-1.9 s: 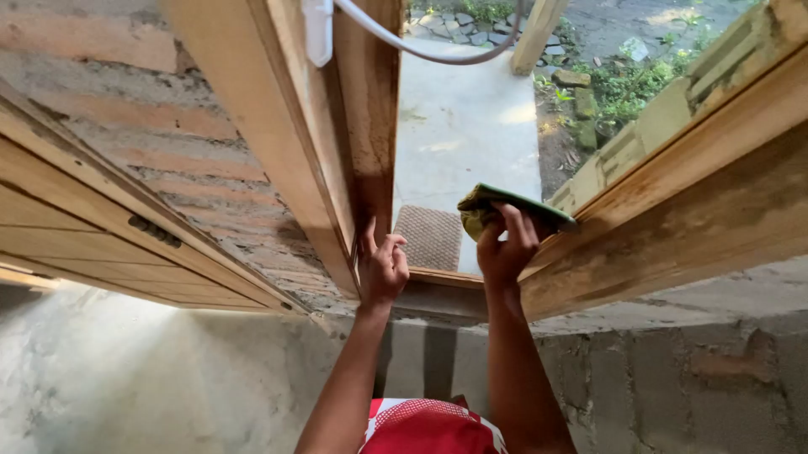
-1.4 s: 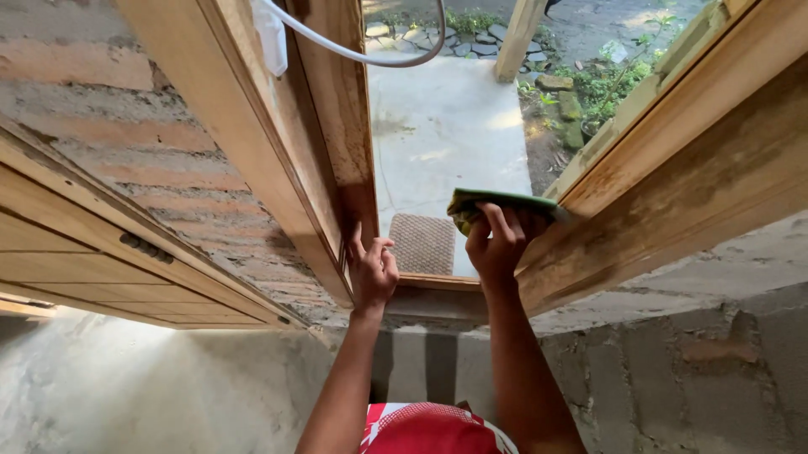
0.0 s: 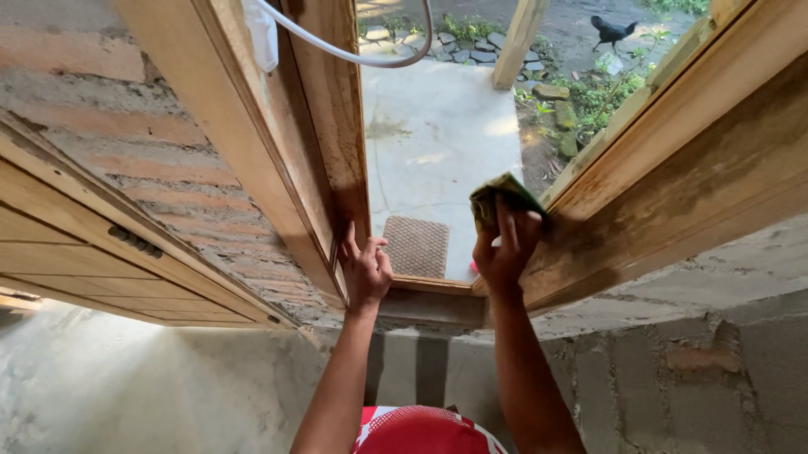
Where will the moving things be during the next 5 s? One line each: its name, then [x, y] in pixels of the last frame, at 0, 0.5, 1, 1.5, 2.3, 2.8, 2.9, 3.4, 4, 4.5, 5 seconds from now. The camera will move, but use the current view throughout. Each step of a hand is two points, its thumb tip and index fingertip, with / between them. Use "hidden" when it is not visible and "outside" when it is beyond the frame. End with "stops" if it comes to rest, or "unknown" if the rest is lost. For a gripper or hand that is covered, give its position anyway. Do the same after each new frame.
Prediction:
green and yellow cloth: [505, 203] [453, 256] [424, 256] [400, 206] [411, 256] [416, 232] [425, 238] [472, 246] [498, 243] [410, 215] [508, 219]
left hand: [377, 250]/[381, 241] [378, 252]/[382, 240] [378, 252]/[382, 243] [376, 262]/[371, 226] [377, 270]/[379, 247] [413, 240]/[399, 236] [418, 240]/[402, 234] [480, 251]/[455, 240] [493, 253]/[486, 237] [414, 219]/[399, 210] [522, 238]/[524, 218]
right hand: [487, 220]/[498, 199] [447, 266]/[442, 253] [414, 260]/[415, 249] [406, 209]/[395, 190] [409, 252]/[401, 243] [431, 244]/[429, 222] [475, 240]/[475, 223] [519, 245]/[550, 216] [529, 246]/[557, 217] stops

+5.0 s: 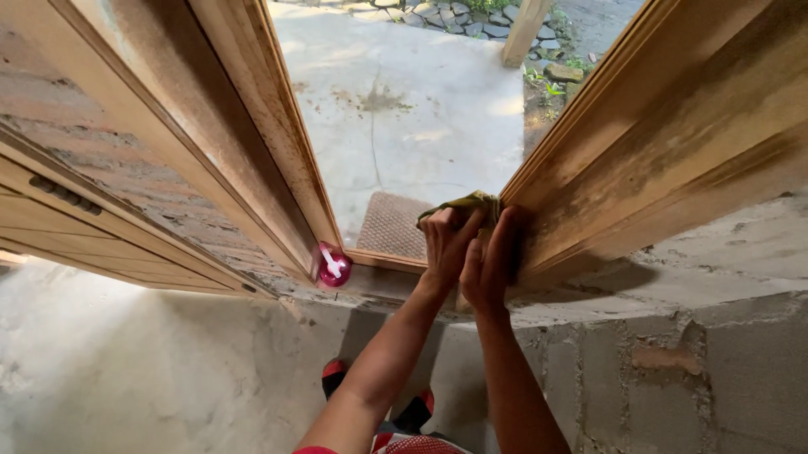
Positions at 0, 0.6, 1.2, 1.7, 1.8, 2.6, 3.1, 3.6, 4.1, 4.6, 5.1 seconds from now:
green and yellow cloth: [463, 209] [464, 220] [348, 181] [473, 204] [474, 203] [388, 168] [453, 220] [412, 257] [440, 221] [406, 209] [381, 250]
left hand: [477, 230]/[479, 209] [461, 224]/[454, 215] [353, 192]/[321, 166] [487, 213]/[489, 197] [494, 224]/[492, 200] [408, 190]/[390, 165] [448, 232]/[469, 221] [417, 272]/[438, 263] [426, 234]/[437, 221] [444, 223]/[386, 204] [393, 250]/[361, 252]
right hand: [477, 241]/[509, 211] [473, 241]/[506, 211] [476, 243]/[507, 214] [480, 244]/[508, 214] [482, 245]/[507, 214] [476, 243]/[506, 215] [480, 244]/[504, 212] [482, 239]/[510, 209] [481, 245]/[507, 215] [477, 250]/[512, 222] [451, 261]/[445, 248]

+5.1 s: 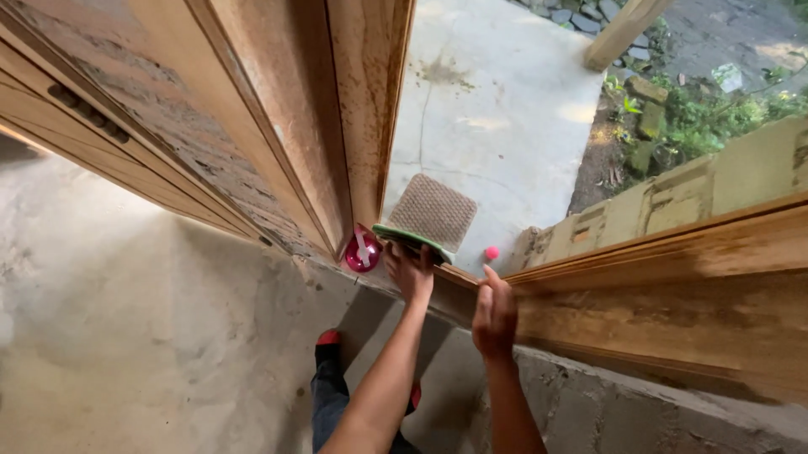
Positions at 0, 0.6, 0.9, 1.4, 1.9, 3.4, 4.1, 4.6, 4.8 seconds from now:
green and yellow cloth: [412, 242] [473, 264] [452, 261] [409, 226] [488, 223] [544, 238] [425, 179] [530, 222] [381, 140]
left hand: [425, 247]/[389, 238] [480, 257]/[479, 263] [448, 249]/[458, 262] [419, 221]/[405, 216] [491, 245]/[488, 216] [368, 210]/[341, 174] [361, 213]/[349, 167] [368, 212]/[359, 160] [350, 197]/[353, 143]
right hand: [493, 288]/[489, 268] [494, 291]/[482, 284] [482, 284]/[473, 273] [461, 266]/[450, 255] [528, 296]/[513, 273] [542, 245]/[605, 243] [429, 188]/[466, 158] [477, 210]/[523, 185] [384, 177]/[405, 138]

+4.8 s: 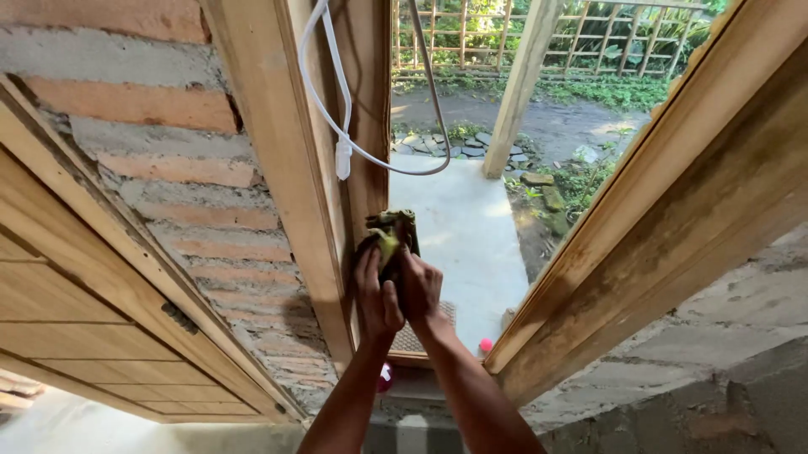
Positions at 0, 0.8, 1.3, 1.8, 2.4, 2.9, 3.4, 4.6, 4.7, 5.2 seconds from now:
green and yellow cloth: [394, 240] [491, 247] [407, 260] [397, 261] [480, 246] [519, 284] [515, 284] [534, 266] [514, 263] [455, 256]
left hand: [387, 281]/[374, 250] [392, 268]/[381, 232] [378, 267]/[366, 227] [380, 269]/[370, 227] [377, 270]/[366, 231] [391, 265]/[380, 234] [390, 263]/[378, 233] [392, 267]/[375, 236] [392, 270]/[376, 235] [390, 275]/[371, 239]
right hand: [402, 261]/[409, 233] [470, 251]/[479, 237] [402, 283]/[404, 275] [388, 279]/[391, 271] [467, 254]/[477, 237] [550, 282]/[537, 253] [499, 280]/[528, 251] [538, 265]/[547, 236] [504, 268]/[506, 248] [450, 264]/[459, 248]

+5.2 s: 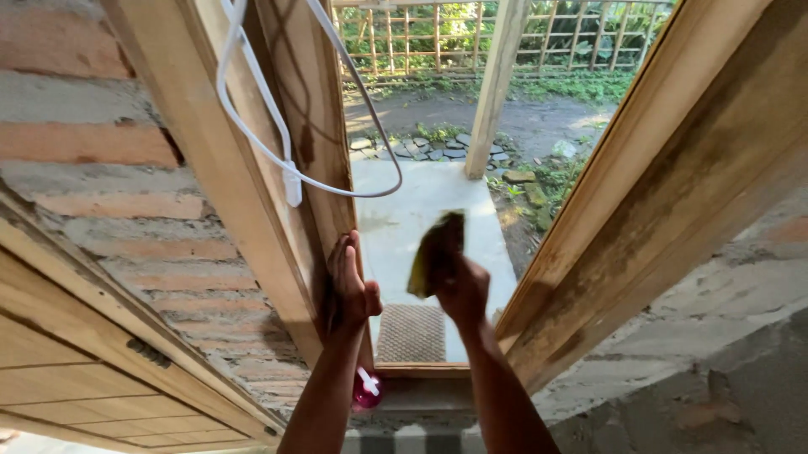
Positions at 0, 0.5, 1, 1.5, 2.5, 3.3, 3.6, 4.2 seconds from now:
green and yellow cloth: [437, 255] [479, 258] [373, 245] [528, 261] [415, 338] [455, 327] [439, 328] [391, 392]
left hand: [371, 280]/[349, 245] [377, 284]/[348, 247] [363, 286]/[341, 242] [376, 282]/[346, 244] [378, 337]/[380, 316] [422, 321]/[426, 313] [413, 326]/[419, 309] [384, 381]/[380, 382]
right hand: [433, 264]/[440, 247] [478, 256]/[479, 235] [375, 270]/[379, 222] [550, 256]/[535, 226] [423, 338]/[416, 318] [506, 317]/[480, 311] [488, 321]/[483, 306] [411, 362]/[408, 354]

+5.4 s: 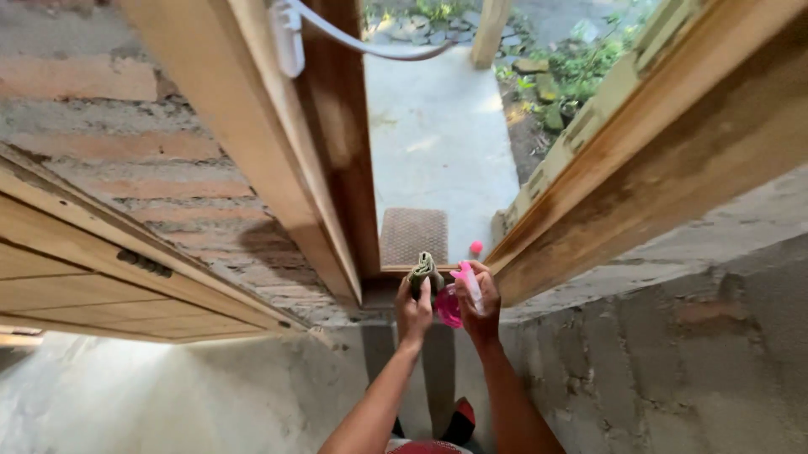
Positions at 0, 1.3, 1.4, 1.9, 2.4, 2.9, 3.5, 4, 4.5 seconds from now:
green and yellow cloth: [425, 275] [431, 225] [424, 218] [403, 204] [422, 210] [420, 241] [389, 282] [396, 300] [395, 299]
pink spray bottle: [457, 298] [596, 328] [566, 321] [510, 316] [568, 317] [502, 322] [421, 310] [406, 285] [402, 284]
left hand: [423, 279]/[423, 270] [428, 227]/[427, 206] [420, 220]/[420, 202] [396, 208]/[398, 194] [416, 216]/[413, 196] [416, 240]/[417, 226] [390, 280]/[392, 272] [399, 309]/[396, 304] [398, 304]/[397, 302]
right hand: [459, 279]/[462, 274] [608, 239]/[600, 213] [583, 229]/[574, 205] [507, 227]/[510, 209] [590, 250]/[587, 238] [518, 276]/[517, 261] [418, 285]/[429, 280] [406, 289]/[408, 287] [400, 286]/[401, 273]

